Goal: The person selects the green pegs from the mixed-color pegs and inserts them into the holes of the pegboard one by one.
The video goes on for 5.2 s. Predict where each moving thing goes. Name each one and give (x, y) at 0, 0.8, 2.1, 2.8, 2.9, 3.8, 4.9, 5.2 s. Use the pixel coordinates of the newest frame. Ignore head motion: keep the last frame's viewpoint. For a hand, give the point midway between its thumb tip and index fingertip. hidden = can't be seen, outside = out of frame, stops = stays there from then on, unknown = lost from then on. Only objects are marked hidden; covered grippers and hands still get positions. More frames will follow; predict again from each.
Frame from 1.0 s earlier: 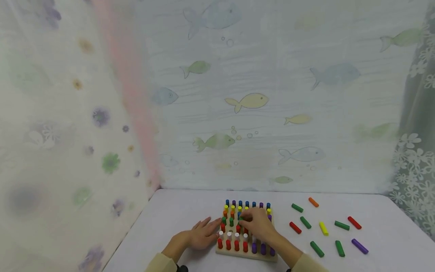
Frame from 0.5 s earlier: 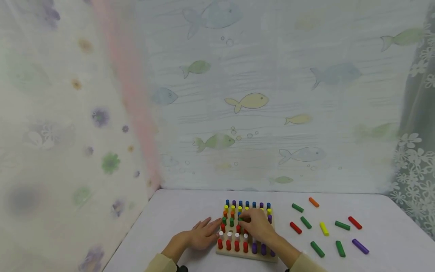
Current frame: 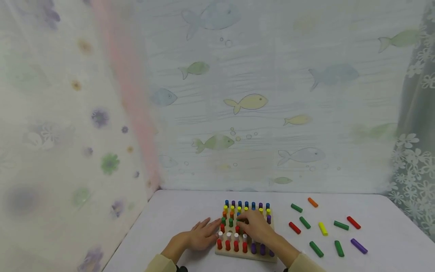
green wooden peg: (296, 208) (296, 208) (296, 208) (295, 207) (295, 207) (294, 209) (282, 210) (276, 212)
right hand: (233, 222) (245, 222) (292, 204) (298, 206) (298, 206) (295, 209) (282, 211) (276, 213)

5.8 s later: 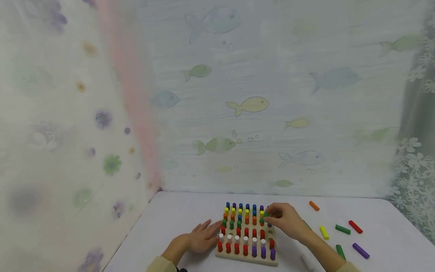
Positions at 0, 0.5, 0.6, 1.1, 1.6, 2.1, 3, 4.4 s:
green wooden peg: (264, 218) (251, 220) (250, 220) (248, 223) stops
right hand: (261, 216) (249, 218) (248, 219) (244, 223) (244, 225) (244, 224) (249, 223) (302, 222)

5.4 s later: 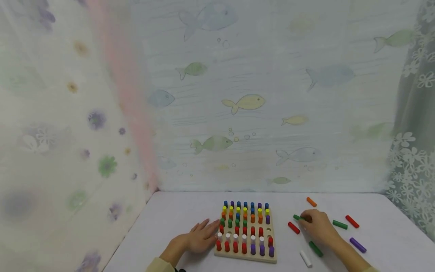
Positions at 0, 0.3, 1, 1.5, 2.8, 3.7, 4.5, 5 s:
green wooden peg: (298, 218) (294, 217) (275, 218) (261, 221) (253, 222) stops
right hand: (296, 221) (293, 218) (271, 218) (259, 219) (249, 223) (282, 220) (336, 218) (338, 227)

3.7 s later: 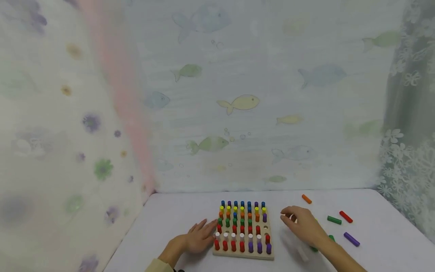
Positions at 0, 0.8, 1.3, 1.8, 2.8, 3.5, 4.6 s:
green wooden peg: (334, 220) (334, 220) (333, 220) (330, 219) (295, 210) (274, 218) (259, 221)
right hand: (279, 217) (330, 214) (333, 222) (330, 223) (294, 212) (270, 218) (256, 224)

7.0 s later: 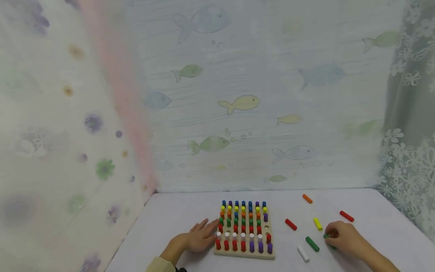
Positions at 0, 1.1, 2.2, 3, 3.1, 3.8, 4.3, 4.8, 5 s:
green wooden peg: (328, 238) (297, 231) (269, 223) stops
right hand: (322, 238) (293, 225) (267, 222) (268, 221) (271, 220) (302, 231) (306, 239) stops

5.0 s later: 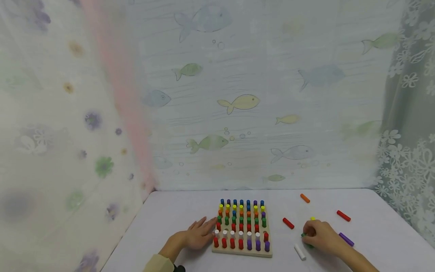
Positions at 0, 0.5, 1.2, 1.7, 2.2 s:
green wooden peg: (307, 240) (301, 237) (274, 225) (267, 228) (266, 227)
right hand: (299, 236) (296, 231) (273, 223) (265, 227) (264, 228)

